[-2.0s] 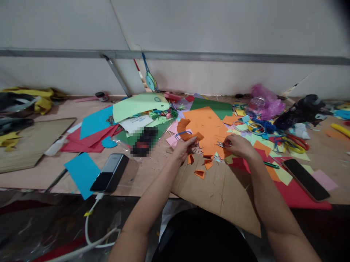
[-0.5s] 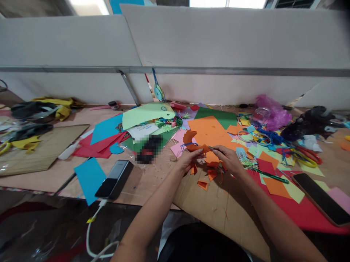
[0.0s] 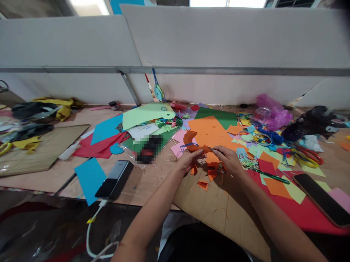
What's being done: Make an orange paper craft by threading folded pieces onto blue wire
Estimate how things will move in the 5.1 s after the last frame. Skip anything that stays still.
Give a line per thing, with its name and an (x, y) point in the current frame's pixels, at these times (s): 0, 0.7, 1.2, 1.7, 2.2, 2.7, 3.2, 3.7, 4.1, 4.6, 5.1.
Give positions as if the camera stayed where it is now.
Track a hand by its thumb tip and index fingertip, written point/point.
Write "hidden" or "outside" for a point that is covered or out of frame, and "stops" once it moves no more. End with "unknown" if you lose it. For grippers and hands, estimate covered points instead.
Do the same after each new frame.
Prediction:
right hand: (213, 151)/(210, 152) (212, 152)/(209, 152) (212, 152)/(208, 151) (213, 151)/(209, 150) (213, 151)/(209, 152) (212, 152)/(209, 153) (217, 149)/(215, 149) (213, 151)/(211, 151) (212, 152)/(213, 157) (210, 172)/(210, 171) (217, 148)/(220, 148)

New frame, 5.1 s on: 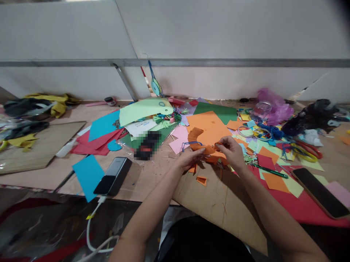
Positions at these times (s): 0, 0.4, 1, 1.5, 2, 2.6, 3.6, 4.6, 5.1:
right hand: (216, 144)/(219, 144) (217, 148)/(215, 148) (215, 147)/(214, 144) (218, 146)/(218, 146) (217, 145)/(217, 146) (217, 146)/(217, 146) (215, 147)/(213, 148) (213, 147)/(213, 150) (212, 147)/(213, 151)

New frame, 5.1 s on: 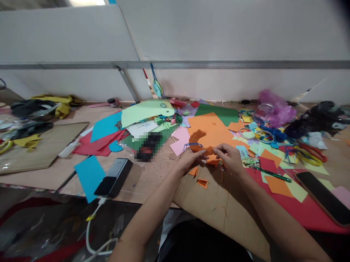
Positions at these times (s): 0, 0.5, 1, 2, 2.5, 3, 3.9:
right hand: (214, 149)/(215, 153) (213, 149)/(214, 154) (212, 149)/(213, 152) (214, 151)/(214, 152) (212, 148)/(213, 149) (212, 148)/(215, 150) (224, 145)/(226, 148)

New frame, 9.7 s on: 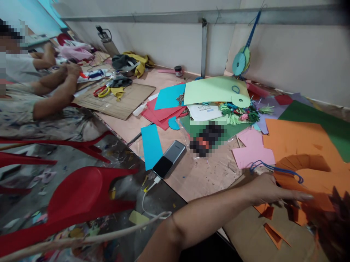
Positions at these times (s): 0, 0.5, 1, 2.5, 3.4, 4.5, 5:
orange folded paper craft on blue wire: (298, 175) (300, 174) (305, 187) (289, 194) stops
small thread snips: hidden hidden (340, 200) (308, 199) (304, 196) stops
left hand: (320, 205)/(312, 198) (320, 204)/(309, 197) (315, 212)/(304, 199) (285, 173)/(274, 174) (289, 178)/(277, 175) (293, 180)/(281, 182) (293, 180)/(281, 181)

